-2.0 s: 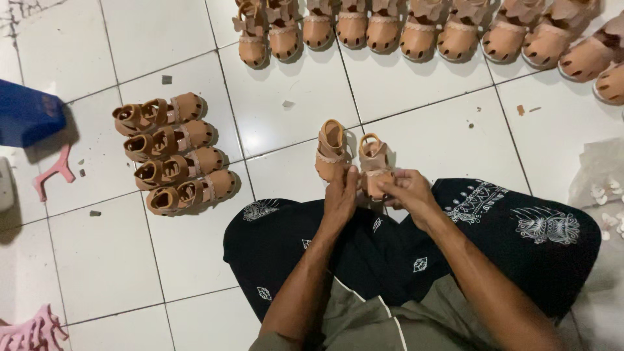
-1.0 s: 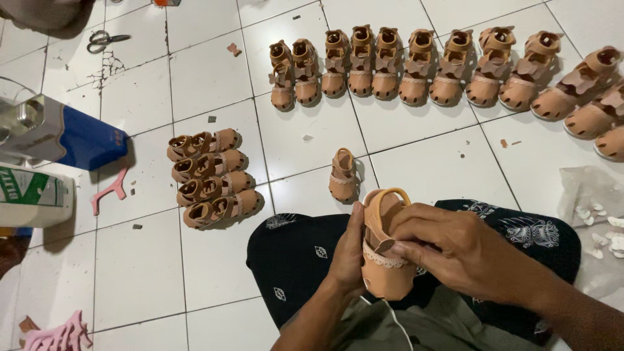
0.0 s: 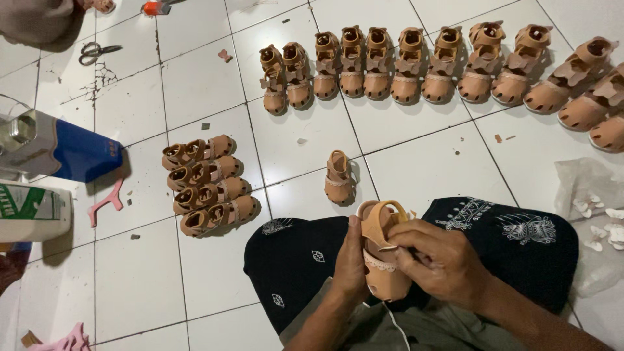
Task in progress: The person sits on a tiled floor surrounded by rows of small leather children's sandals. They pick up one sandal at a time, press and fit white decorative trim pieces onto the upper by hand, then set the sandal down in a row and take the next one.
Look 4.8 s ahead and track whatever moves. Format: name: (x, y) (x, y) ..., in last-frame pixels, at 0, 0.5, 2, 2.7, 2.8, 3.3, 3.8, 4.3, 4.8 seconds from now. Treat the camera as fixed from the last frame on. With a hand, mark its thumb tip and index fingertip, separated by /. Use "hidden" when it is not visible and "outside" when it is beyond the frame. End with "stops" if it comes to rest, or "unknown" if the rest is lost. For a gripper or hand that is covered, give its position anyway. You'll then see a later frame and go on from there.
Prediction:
tan child's sandal: (385, 253) (374, 238) (370, 143) stops
tan child's sandal: (338, 177) (338, 177) (358, 189) (365, 183) (363, 181) (363, 186) stops
small bow-shaped trim piece: hidden hidden hidden hidden hidden (419, 197) (375, 200) (369, 202) (370, 203)
left hand: (351, 217)/(382, 216) (344, 234)/(361, 206) (368, 217)/(353, 199) (372, 184)/(349, 171) (367, 180)/(350, 169) (356, 204)/(346, 189) (367, 200)/(366, 199) (371, 207)/(365, 195) (370, 203)/(364, 202)
right hand: (395, 253)/(390, 239) (391, 253)/(410, 206) (593, 244)/(606, 248) outside/(615, 229) outside/(618, 228) (425, 202)/(422, 187) (379, 204)/(377, 201) (378, 205)/(376, 196) (377, 208)/(373, 203)

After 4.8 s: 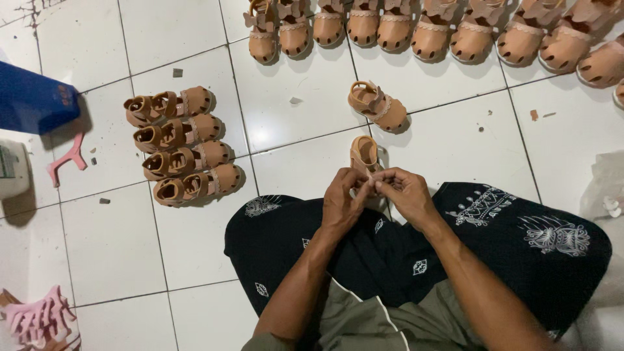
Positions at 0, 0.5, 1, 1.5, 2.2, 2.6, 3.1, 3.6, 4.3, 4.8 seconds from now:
tan child's sandal: (366, 160) (366, 160) (366, 160) (366, 160) (366, 160) (367, 169) (361, 208) (377, 261) (374, 257) (365, 237)
small bow-shaped trim piece: (371, 179) (368, 179) (373, 175) (370, 174) (369, 172) (374, 179) (369, 205) (372, 257) (373, 252) (371, 245)
left hand: (372, 183)/(364, 179) (360, 181)/(357, 171) (365, 176)/(360, 176) (361, 177)/(357, 173) (361, 174)/(356, 171) (350, 170)/(350, 171) (331, 183)/(366, 181) (347, 214)/(380, 215) (341, 215)/(368, 216) (329, 224)/(352, 207)
right hand: (379, 185)/(374, 178) (380, 184)/(375, 178) (381, 175)/(383, 173) (380, 174)/(382, 172) (380, 172)/(381, 170) (374, 185)/(378, 186) (379, 224)/(386, 203) (386, 274)/(376, 254) (390, 272)/(380, 250) (384, 259)/(412, 208)

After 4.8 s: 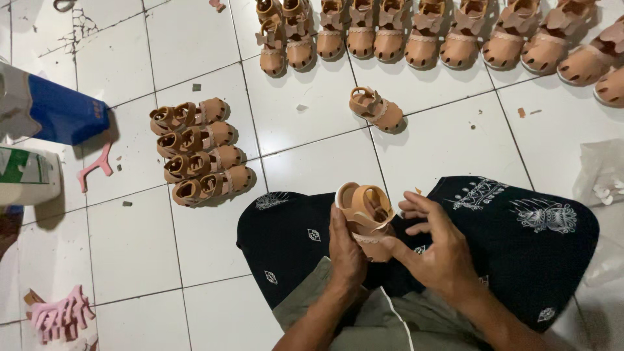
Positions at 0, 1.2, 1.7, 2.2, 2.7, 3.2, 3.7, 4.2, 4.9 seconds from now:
tan child's sandal: (377, 109) (377, 109) (377, 109) (377, 109) (390, 131) (395, 160) (381, 155) (394, 175) (372, 142)
tan child's sandal: (368, 220) (375, 228) (364, 199) (330, 152) (345, 156) (359, 168) (347, 162) (363, 145) (351, 103)
small bow-shaped trim piece: (373, 232) (375, 223) (364, 189) (318, 153) hidden hidden hidden hidden hidden
left hand: (334, 213)/(356, 199) (344, 204)/(383, 204) (336, 182)/(367, 178) (350, 170)/(328, 157) (344, 187)/(330, 161) (343, 185)/(345, 158) (336, 180)/(331, 147) (310, 155)/(297, 132) (332, 149)/(320, 135)
right hand: (384, 238)/(408, 192) (404, 235)/(400, 203) (387, 226)/(387, 203) (396, 146)/(417, 121) (401, 144)/(397, 115) (409, 171)/(397, 141) (390, 173)/(371, 151) (389, 181)/(388, 149) (371, 127)/(382, 113)

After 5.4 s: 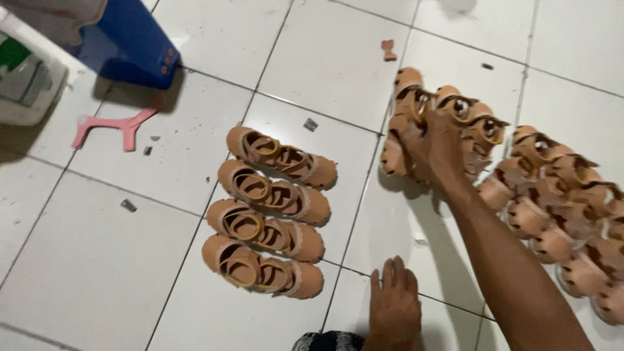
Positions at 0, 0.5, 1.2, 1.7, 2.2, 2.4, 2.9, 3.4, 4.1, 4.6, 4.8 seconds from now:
tan child's sandal: (402, 144) (388, 135) stops
tan child's sandal: (307, 167) (307, 167) (307, 167) (307, 167) (307, 167) (304, 163) (278, 181) (259, 200) (283, 178) outside outside
tan child's sandal: (252, 145) (252, 145) (252, 145) (252, 145) (252, 145) (252, 138) (221, 160) (197, 177) (216, 168) (426, 319) (430, 332)
nested pair of tan sandals: (273, 193) (273, 193) (273, 193) (273, 193) (273, 193) (281, 190) (256, 210) (234, 232) (226, 232) stops
nested pair of tan sandals: (265, 230) (265, 230) (269, 227) (216, 246) (184, 268) stops
nested pair of tan sandals: (262, 267) (262, 267) (271, 263) (213, 281) (182, 309) stops
left hand: (416, 300)/(406, 271) (408, 298)/(401, 271) (247, 251)/(253, 215) (202, 275)/(205, 248) (240, 196)/(232, 162) (258, 177)/(258, 132) (237, 195)/(245, 180) (217, 197)/(206, 182) (252, 192)/(250, 185) outside/(436, 345) outside/(427, 337)
right hand: (402, 130)/(417, 128) (435, 292)/(446, 275) (426, 297)/(439, 276) (426, 302)/(438, 280) (421, 299)/(433, 278) (422, 301)/(434, 280) (423, 307)/(435, 285) (423, 297)/(435, 276) (425, 308)/(437, 286) outside/(468, 347) outside

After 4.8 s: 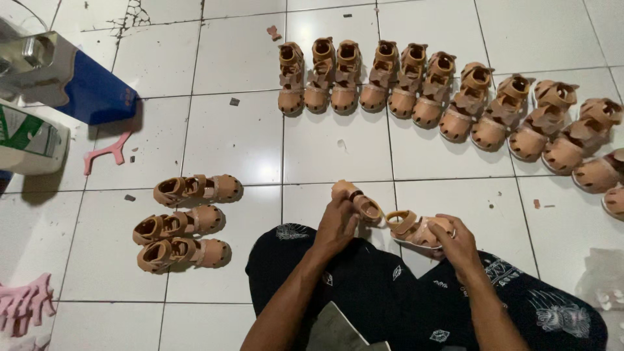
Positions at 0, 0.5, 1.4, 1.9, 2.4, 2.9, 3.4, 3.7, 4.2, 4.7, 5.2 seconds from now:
tan child's sandal: (420, 231) (400, 202) (461, 210) (435, 187) (399, 206) stops
tan child's sandal: (356, 202) (358, 199) (402, 202) (385, 202) (352, 197) (344, 194) (345, 195) (346, 194) (357, 192) stops
small bow-shaped trim piece: hidden hidden hidden hidden hidden hidden hidden (601, 316) (574, 262) (420, 234) (399, 236)
left hand: (359, 217)/(357, 207) (359, 203)/(337, 191) (394, 230)/(395, 198) (378, 235)/(378, 203) (355, 227)/(343, 194) (348, 226)/(338, 187) (346, 229)/(339, 187) (351, 227)/(340, 188) (377, 224)/(376, 199) (381, 237)/(387, 212) (395, 236)/(392, 236)
right hand: (431, 223)/(435, 217) (408, 222)/(419, 210) (459, 217)/(452, 206) (423, 208)/(454, 178) (378, 226)/(407, 200) outside (600, 284)/(607, 297) (621, 304)/(613, 301) (584, 259)/(592, 250) (427, 237)/(430, 225) (405, 238)/(402, 234)

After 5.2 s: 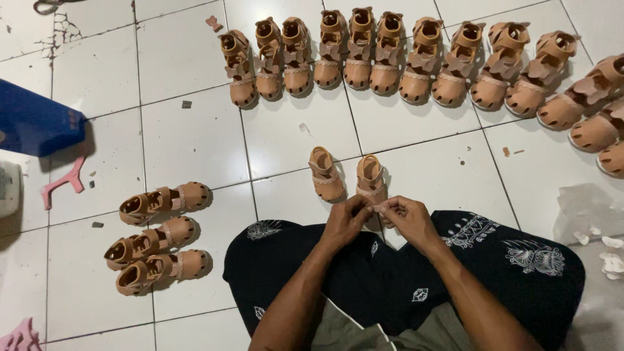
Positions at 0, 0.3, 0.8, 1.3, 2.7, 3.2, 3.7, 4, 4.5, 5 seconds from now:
small bow-shaped trim piece: (376, 208) (374, 202) (374, 203) (369, 201) (372, 193) (371, 200) (371, 194) stops
left hand: (371, 208)/(369, 209) (365, 202)/(366, 201) (369, 208)/(372, 207) (364, 203)/(368, 203) (356, 190)/(355, 191) (364, 200)/(362, 201) (361, 193)/(358, 193) (360, 191)/(357, 190) (361, 190)/(357, 189) (356, 198)/(352, 188)
right hand: (382, 209)/(380, 205) (380, 202)/(384, 198) (377, 208)/(376, 203) (381, 202)/(380, 192) (382, 198)/(384, 197) (376, 204)/(377, 204) (379, 196)/(382, 196) (380, 194)/(383, 195) (380, 193)/(383, 194) (373, 207)/(386, 203)

